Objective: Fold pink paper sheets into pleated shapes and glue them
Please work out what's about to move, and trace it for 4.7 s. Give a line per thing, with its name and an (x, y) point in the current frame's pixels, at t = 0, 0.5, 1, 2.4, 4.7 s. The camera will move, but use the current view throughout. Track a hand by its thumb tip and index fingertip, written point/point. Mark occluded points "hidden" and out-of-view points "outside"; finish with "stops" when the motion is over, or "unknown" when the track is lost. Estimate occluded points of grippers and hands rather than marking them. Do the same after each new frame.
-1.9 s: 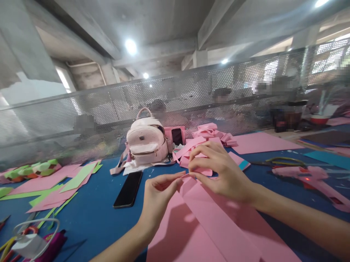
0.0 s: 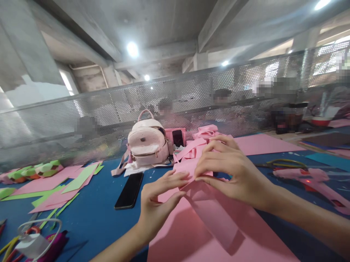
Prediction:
creased pink paper sheet: (207, 202) (208, 211) (204, 213) (192, 199) (210, 209)
left hand: (185, 190)/(190, 182) (190, 215)/(192, 188) (190, 219)/(191, 188) (174, 172)/(177, 175) (197, 199)/(198, 190)
right hand: (195, 173)/(198, 179) (192, 186)/(194, 189) (192, 184)/(194, 186) (197, 160)/(193, 157) (215, 208)/(206, 211)

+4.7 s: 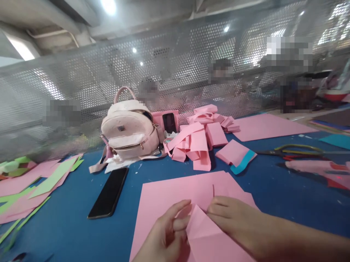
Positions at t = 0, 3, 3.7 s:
creased pink paper sheet: (211, 239) (222, 238) (198, 244)
right hand: (217, 232)/(204, 235) (195, 207)/(197, 205) (224, 210)/(229, 211)

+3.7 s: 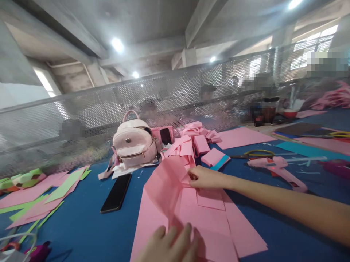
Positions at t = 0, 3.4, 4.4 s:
creased pink paper sheet: (178, 200) (175, 181) (174, 181)
left hand: (189, 244)/(194, 233) (186, 191)/(191, 192) (185, 191)/(190, 190)
right hand: (194, 184)/(195, 183) (200, 201)/(194, 200) (201, 194)/(192, 195)

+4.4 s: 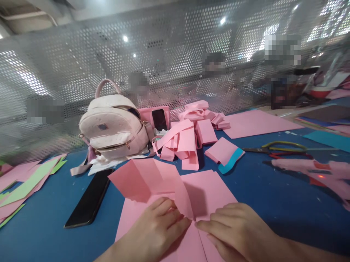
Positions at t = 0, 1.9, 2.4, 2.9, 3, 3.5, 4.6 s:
creased pink paper sheet: (167, 200) (159, 198) (161, 197) (166, 195) (166, 193) stops
left hand: (185, 225)/(195, 219) (166, 229)/(176, 221) (172, 248)/(181, 219) (192, 241)/(187, 219) (193, 237)/(187, 220) (196, 236)/(192, 220) (186, 218)/(190, 221)

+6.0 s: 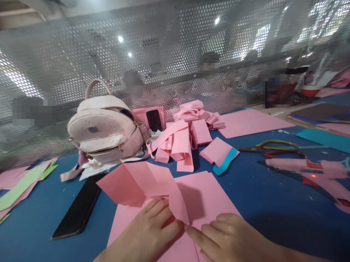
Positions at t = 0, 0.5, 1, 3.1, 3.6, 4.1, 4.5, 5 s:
creased pink paper sheet: (159, 198) (157, 202) (153, 207) (155, 205) (156, 219) (154, 215) (155, 217) (154, 228)
left hand: (177, 227)/(180, 230) (169, 240)/(178, 232) (159, 243)/(166, 233) (167, 240)/(172, 234) outside outside/(163, 257) (159, 261)/(171, 248) (158, 261)/(169, 252)
right hand: (205, 248)/(187, 233) (198, 242)/(183, 229) (197, 247)/(180, 238) (200, 246)/(183, 239) (202, 257)/(182, 238) (207, 254)/(182, 241) (203, 255)/(181, 240) (196, 252)/(178, 245)

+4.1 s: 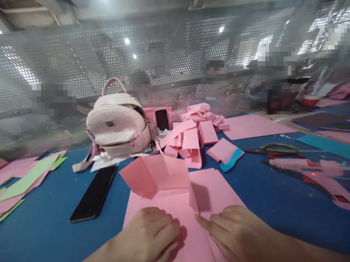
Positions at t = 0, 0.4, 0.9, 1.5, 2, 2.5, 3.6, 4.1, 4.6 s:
creased pink paper sheet: (172, 200) (173, 202) (174, 210) (170, 215) (168, 217) (166, 218) (165, 218) (164, 233) (172, 215)
left hand: (180, 236)/(184, 232) (180, 236)/(190, 226) (179, 236)/(188, 230) (175, 243)/(183, 242) (172, 244)/(179, 246) (169, 244)/(177, 246) (170, 244)/(171, 247) unknown
right hand: (221, 233)/(198, 223) (218, 233)/(197, 221) (214, 228)/(197, 223) (205, 233)/(198, 230) (203, 234)/(203, 235) (206, 240)/(200, 245) (185, 205)/(180, 203) (208, 235)/(193, 218) (205, 231)/(185, 197)

